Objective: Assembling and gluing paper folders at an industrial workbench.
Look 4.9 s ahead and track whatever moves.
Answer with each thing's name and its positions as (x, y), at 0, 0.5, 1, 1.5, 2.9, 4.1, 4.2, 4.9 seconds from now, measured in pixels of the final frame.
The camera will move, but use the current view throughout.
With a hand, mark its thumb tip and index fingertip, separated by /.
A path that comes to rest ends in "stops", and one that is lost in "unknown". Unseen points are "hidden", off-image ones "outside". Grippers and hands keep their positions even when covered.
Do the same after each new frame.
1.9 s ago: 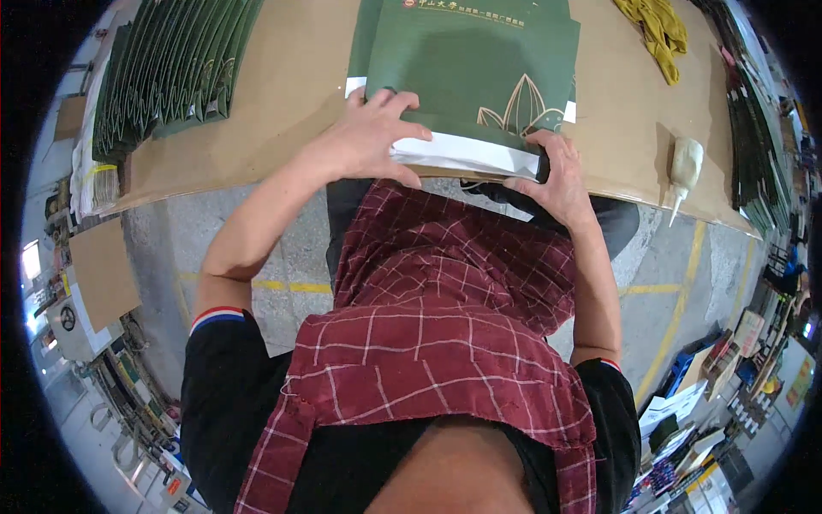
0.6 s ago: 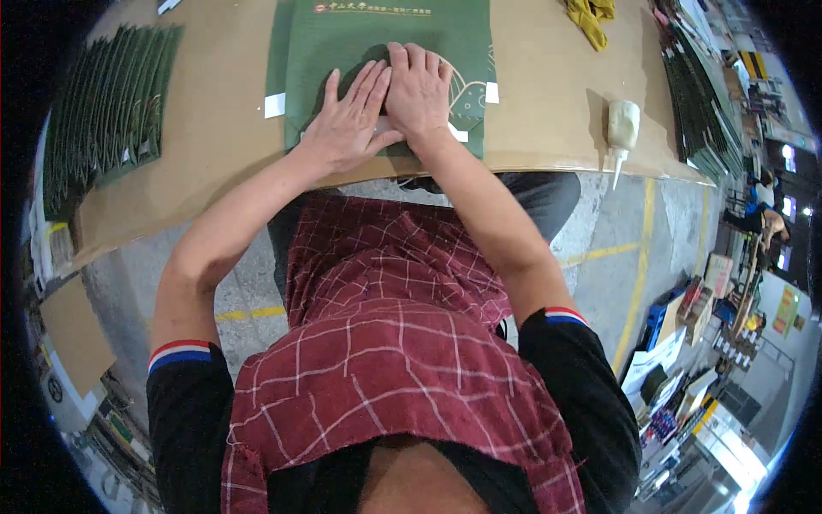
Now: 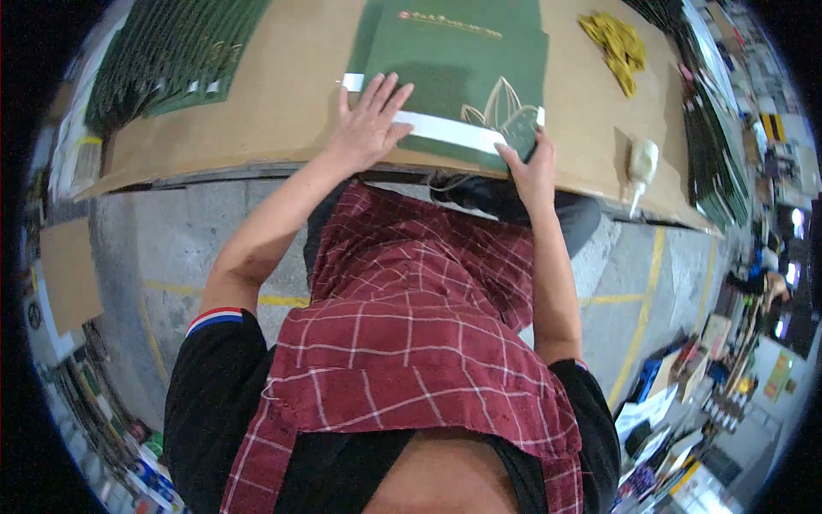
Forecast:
green paper bag with gold leaf print: (452, 85) (407, 65) (230, 53) (199, 100) stops
green paper bag with gold leaf print: (360, 49) (360, 49) (360, 49) (465, 47) (509, 119) (479, 119) (489, 126) (486, 130)
left hand: (410, 127)/(410, 85) (259, 60)/(251, 29) (255, 32)/(265, 12) (383, 115)/(378, 63) (392, 174)/(407, 135) (382, 147)/(376, 120) (386, 153)/(379, 120) (412, 160)/(404, 124)
right hand: (506, 144)/(536, 130) (476, 130)/(495, 103) (248, 69)/(267, 49) outside (473, 6)/(490, 7) (377, 45)/(401, 44) (393, 41)/(414, 40) (447, 13)/(437, 16)

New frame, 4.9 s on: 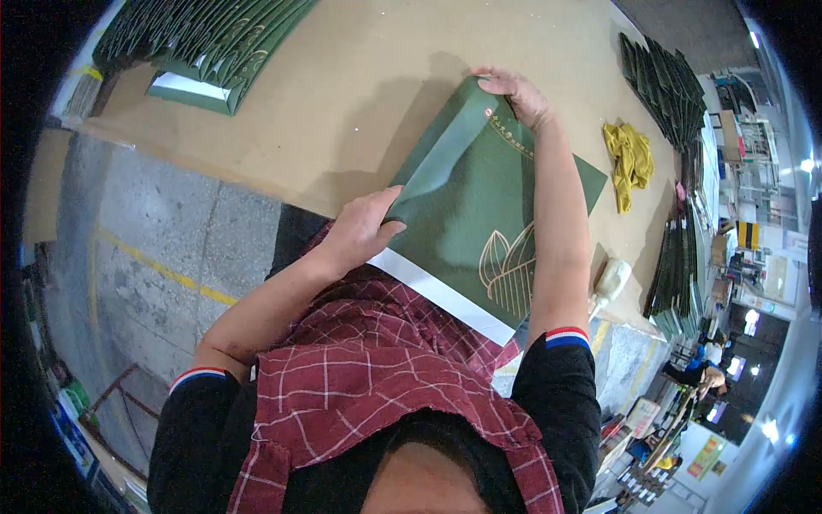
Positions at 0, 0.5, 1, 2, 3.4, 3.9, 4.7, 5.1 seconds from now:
green paper bag with gold leaf print: (478, 212) (480, 206) (460, 187) (457, 205) (450, 197) (436, 190) (422, 191) (426, 201)
left hand: (399, 225)/(402, 186) (386, 212)/(395, 165) (383, 187)/(418, 150) (472, 151)/(475, 131) (527, 156)/(527, 125) (517, 165)/(518, 135) (438, 171)/(464, 160) (319, 237)/(347, 219)
right hand: (482, 81)/(469, 78) (406, 99)/(418, 105) (385, 74)/(400, 57) (508, 159)/(522, 148) (512, 160)/(517, 146) (508, 238)/(512, 219) (484, 297)/(473, 253) (488, 275)/(478, 255)

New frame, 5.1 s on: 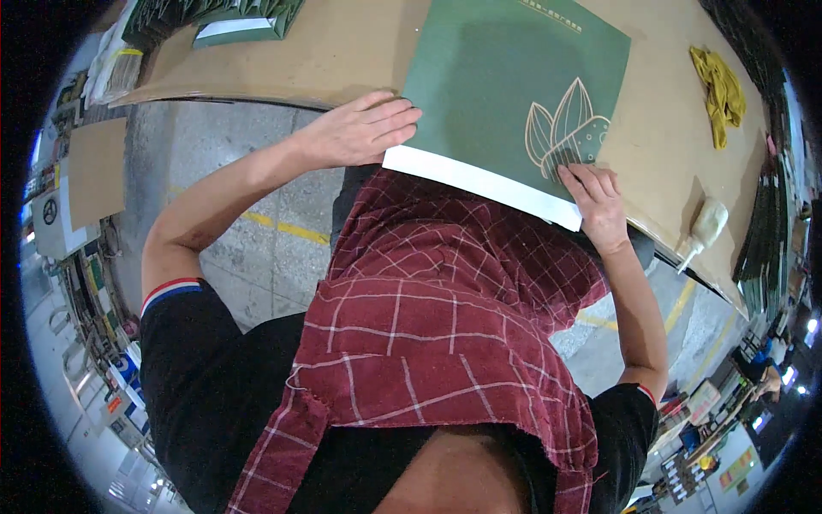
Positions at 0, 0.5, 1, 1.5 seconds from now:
green paper bag with gold leaf print: (503, 109) (513, 62) (545, 58) (539, 52)
left hand: (384, 148)/(413, 126) (438, 87)/(419, 59) (562, 162)/(592, 133) (460, 112)/(507, 91)
right hand: (576, 196)/(564, 170) (575, 158)/(583, 145) (603, 148)/(628, 136) (559, 113)/(575, 82)

